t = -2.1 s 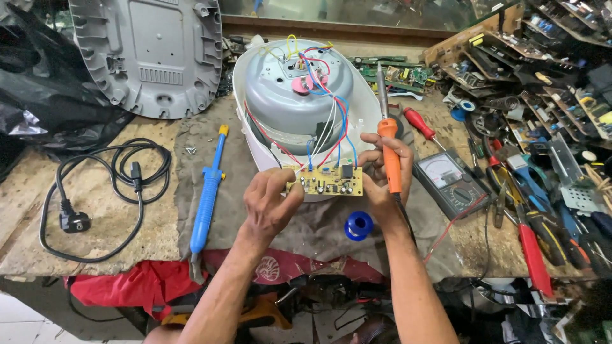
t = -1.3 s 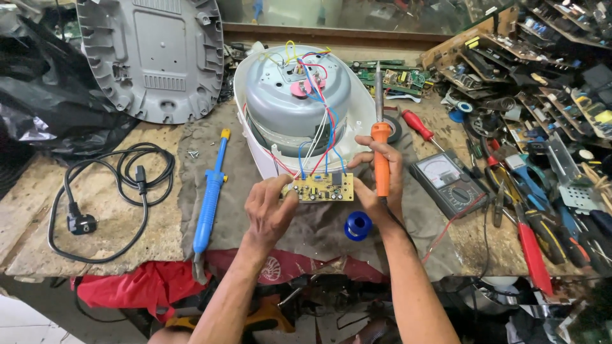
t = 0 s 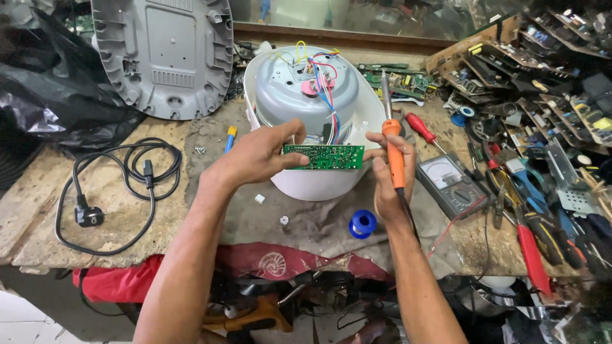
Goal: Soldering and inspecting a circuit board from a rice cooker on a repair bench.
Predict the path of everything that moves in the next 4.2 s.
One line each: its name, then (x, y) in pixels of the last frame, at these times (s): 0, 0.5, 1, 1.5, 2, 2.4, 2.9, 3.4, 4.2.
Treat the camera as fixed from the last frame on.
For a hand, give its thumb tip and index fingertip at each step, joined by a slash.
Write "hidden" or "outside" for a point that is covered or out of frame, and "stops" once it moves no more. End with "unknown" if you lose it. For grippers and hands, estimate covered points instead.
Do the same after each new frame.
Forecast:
orange-handled soldering iron: (392, 135) (387, 123) (387, 127) stops
left hand: (303, 160)/(297, 146) (306, 151)/(307, 128) (312, 170)/(304, 131) (313, 175)/(307, 133) stops
right hand: (378, 159)/(392, 138) (360, 145)/(384, 123) (359, 151)/(383, 126) stops

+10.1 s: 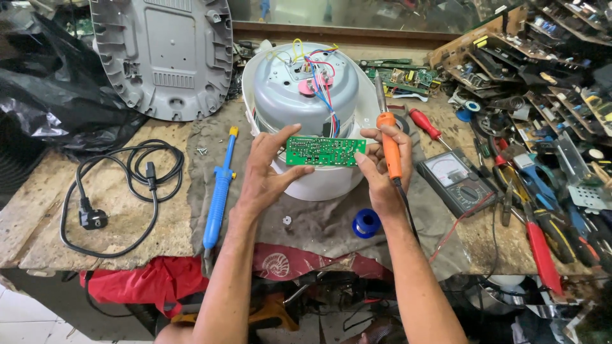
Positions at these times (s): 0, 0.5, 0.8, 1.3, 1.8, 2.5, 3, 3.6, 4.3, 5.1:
green and tan circuit board: (326, 152) (326, 152) (326, 153) (325, 153) (326, 152) (326, 154) (327, 154) (326, 164) (325, 178) (325, 151)
orange-handled soldering iron: (387, 128) (388, 128) (388, 128) (388, 128) (389, 128) (388, 129) (390, 127) (397, 142) (394, 161) (392, 128)
left hand: (315, 173)/(297, 126) (315, 174)/(299, 134) (313, 173)/(299, 133) (313, 173)/(299, 133) (314, 171)/(300, 130) (311, 167)/(300, 128) (305, 160)/(294, 137) (294, 165)/(293, 167) (295, 186)/(297, 185) (298, 138)/(293, 140)
right hand: (360, 153)/(385, 127) (362, 152)/(385, 127) (361, 151)/(386, 126) (360, 151)/(385, 126) (361, 152)/(386, 126) (360, 153)/(386, 126) (360, 153)/(388, 126) (362, 165)/(384, 144) (361, 181)/(378, 165) (357, 149)/(387, 128)

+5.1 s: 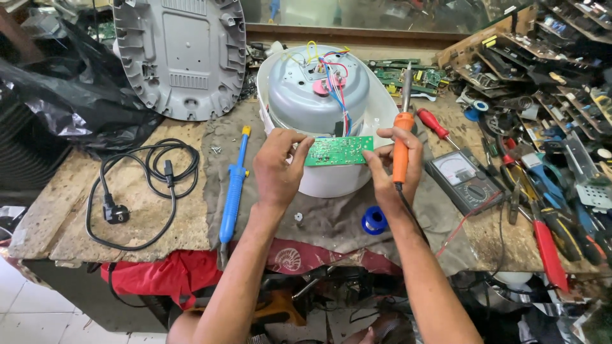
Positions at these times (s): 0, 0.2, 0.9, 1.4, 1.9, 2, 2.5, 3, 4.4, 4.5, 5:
orange-handled soldering iron: (403, 129) (402, 130) (402, 135) (401, 140) stops
left hand: (312, 139)/(308, 141) (323, 157)/(306, 137) (322, 170)/(314, 136) stops
right hand: (369, 149)/(398, 129) (367, 150)/(397, 130) (368, 154)/(396, 134) (371, 158)/(394, 144) (372, 160)/(395, 145) stops

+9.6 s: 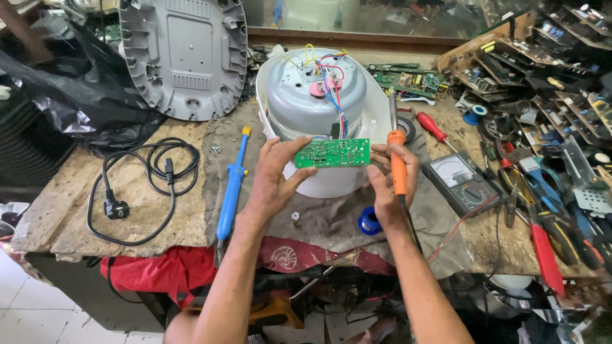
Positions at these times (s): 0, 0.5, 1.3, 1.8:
orange-handled soldering iron: (397, 145) (437, 195) (432, 199) (431, 199)
right hand: (373, 167)/(396, 148) (411, 214)/(424, 201) (407, 218)/(418, 203) (406, 217)/(416, 202)

